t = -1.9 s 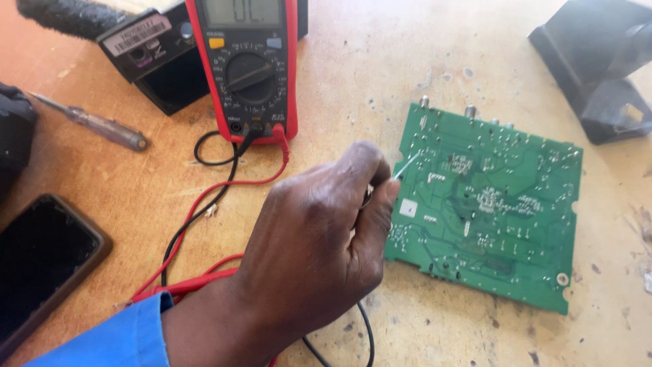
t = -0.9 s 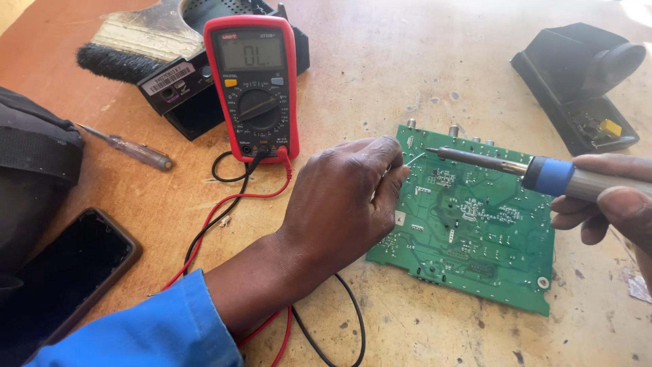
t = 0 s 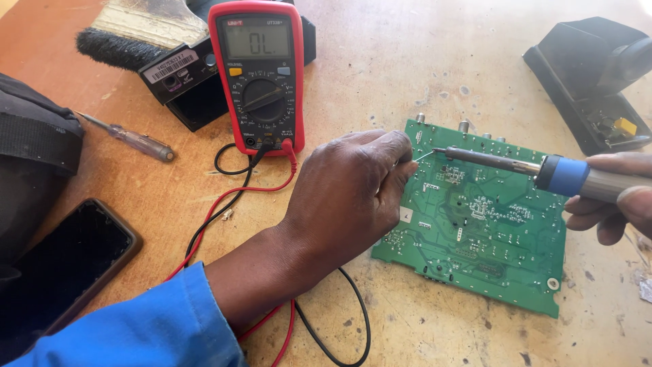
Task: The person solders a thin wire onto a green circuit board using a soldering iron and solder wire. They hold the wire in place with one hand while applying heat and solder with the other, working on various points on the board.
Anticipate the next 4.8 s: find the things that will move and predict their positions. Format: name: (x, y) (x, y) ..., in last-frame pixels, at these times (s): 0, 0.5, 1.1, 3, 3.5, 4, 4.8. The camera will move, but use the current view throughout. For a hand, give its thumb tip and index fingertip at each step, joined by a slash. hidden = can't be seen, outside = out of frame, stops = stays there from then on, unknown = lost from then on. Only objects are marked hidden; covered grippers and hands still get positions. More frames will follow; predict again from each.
blue and grey soldering iron: (564, 176) (566, 179) (567, 182) hidden hidden (582, 182) (565, 178)
coiled silver solder wire: (414, 162) (414, 159) (411, 160) (408, 163) (406, 160) (404, 161) (400, 162)
left hand: (408, 170)/(395, 174) (409, 169)/(396, 173) (406, 169)/(392, 174) (401, 177)/(392, 171) (399, 169)/(389, 170) (385, 174)/(386, 169) (383, 178)/(382, 173)
right hand: (630, 195)/(588, 156) (631, 204)/(593, 162) (626, 208)/(593, 170) unknown

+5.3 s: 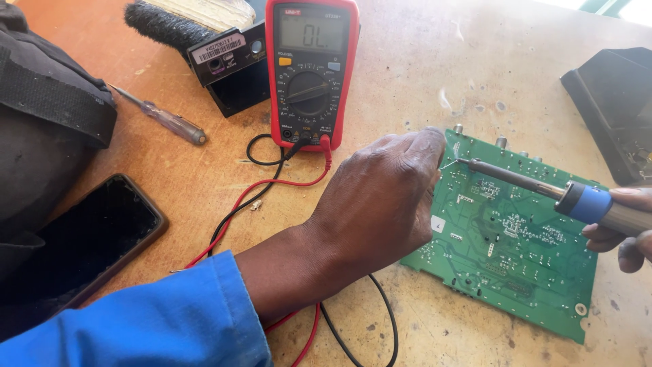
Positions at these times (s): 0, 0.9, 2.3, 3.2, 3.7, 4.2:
blue and grey soldering iron: (587, 204) (593, 197) (585, 196) (590, 195) (618, 192) (647, 188)
coiled silver solder wire: (439, 170) (436, 164) (435, 168) (432, 155) (436, 147) (450, 172)
left hand: (417, 184)/(422, 177) (401, 189)/(420, 174) (404, 187)/(420, 174) (408, 174)/(416, 169) (401, 169)/(425, 146) (452, 179)/(443, 176)
right hand: (644, 231)/(608, 191) outside/(614, 186) (647, 219)/(606, 182) (650, 224)/(607, 181) unknown

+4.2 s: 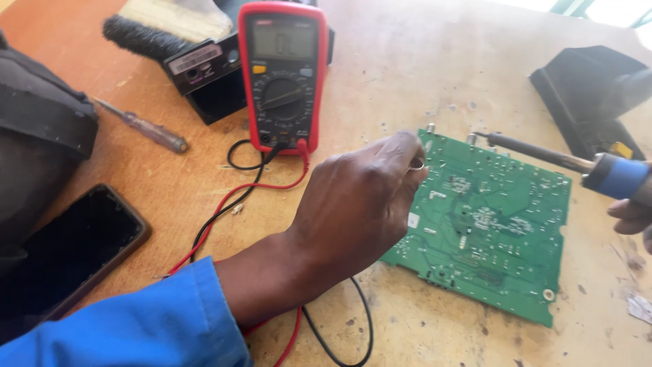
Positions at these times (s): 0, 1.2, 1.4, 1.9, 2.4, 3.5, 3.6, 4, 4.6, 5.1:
blue and grey soldering iron: (617, 177) (591, 210) (593, 210) (591, 211) (590, 210) (594, 208) (594, 208) (588, 211) (617, 189) (602, 197)
coiled silver solder wire: (419, 167) (434, 164) (434, 164) (435, 164) (438, 166) (431, 153) (432, 154) (430, 153) (463, 161) (461, 161)
left hand: (421, 174)/(413, 172) (441, 174)/(435, 170) (442, 173)/(435, 169) (443, 174)/(435, 168) (445, 175)/(437, 171) (441, 162)/(430, 157) (441, 163)/(431, 158) (440, 162)/(429, 158) (474, 168)/(460, 162) (468, 168)/(459, 162)
right hand: outside/(609, 167) outside/(611, 195) outside/(611, 194) outside/(614, 200) (643, 238)/(607, 199) unknown

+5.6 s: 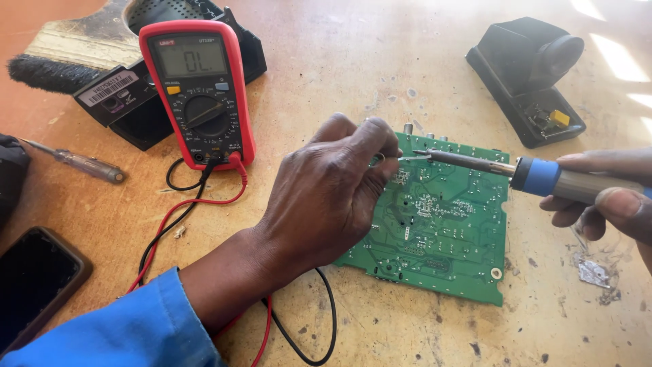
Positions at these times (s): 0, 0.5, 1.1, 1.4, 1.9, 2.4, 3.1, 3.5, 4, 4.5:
blue and grey soldering iron: (538, 176) (533, 175) (536, 177) (533, 177) (530, 184) (515, 204) (478, 228) (481, 224) (494, 218) (488, 216)
left hand: (392, 166)/(387, 156) (389, 156)/(383, 160) (387, 159)/(379, 162) (386, 159)/(379, 162) (388, 159)/(381, 163) (389, 160)/(380, 161) (386, 161)/(376, 162) stops
right hand: (609, 194)/(561, 160) (604, 192)/(560, 160) (603, 195)/(562, 161) (597, 196)/(560, 160) (579, 216)/(558, 173) (549, 259)/(545, 203) (486, 274)/(505, 232) (495, 273)/(508, 233) (515, 273)/(527, 223) (510, 271)/(523, 223)

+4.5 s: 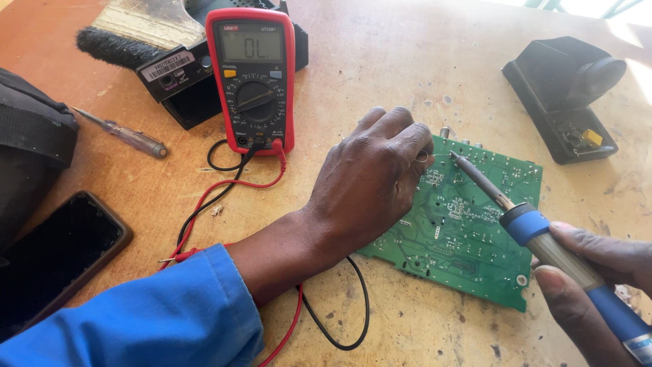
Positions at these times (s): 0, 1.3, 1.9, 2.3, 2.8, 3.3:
blue and grey soldering iron: (526, 224) (520, 235) (521, 229) (506, 234) (499, 234) (485, 234)
coiled silver solder wire: (426, 156) (421, 142) (424, 153) (427, 156) (425, 154) (422, 151)
left hand: (430, 159)/(418, 161) (419, 149)/(415, 148) (425, 158)/(418, 157) (422, 159)/(416, 160) (421, 156)/(416, 158) (413, 158)/(411, 156)
right hand: (545, 279)/(561, 234) (536, 287)/(553, 239) (535, 283)/(557, 239) (509, 282)/(535, 248) (496, 281)/(523, 252) (481, 276)/(511, 252)

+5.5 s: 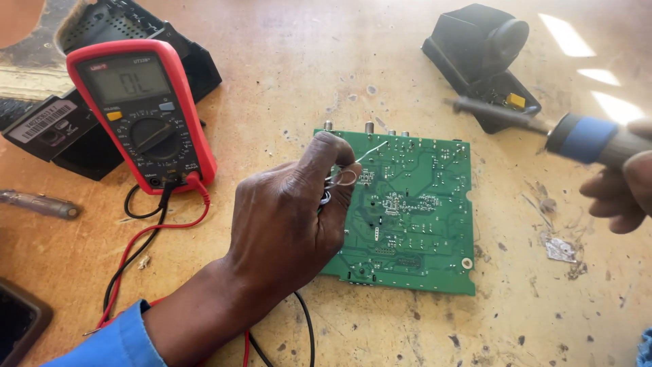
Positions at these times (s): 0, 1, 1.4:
blue and grey soldering iron: (584, 139) (497, 160) (529, 155)
coiled silver solder wire: (345, 176) (419, 233) (329, 164)
left hand: (355, 172)/(345, 169) (402, 245)/(420, 233) (356, 150)/(341, 156)
right hand: (647, 164)/(623, 127) (490, 247)/(545, 200) (599, 172)/(572, 138)

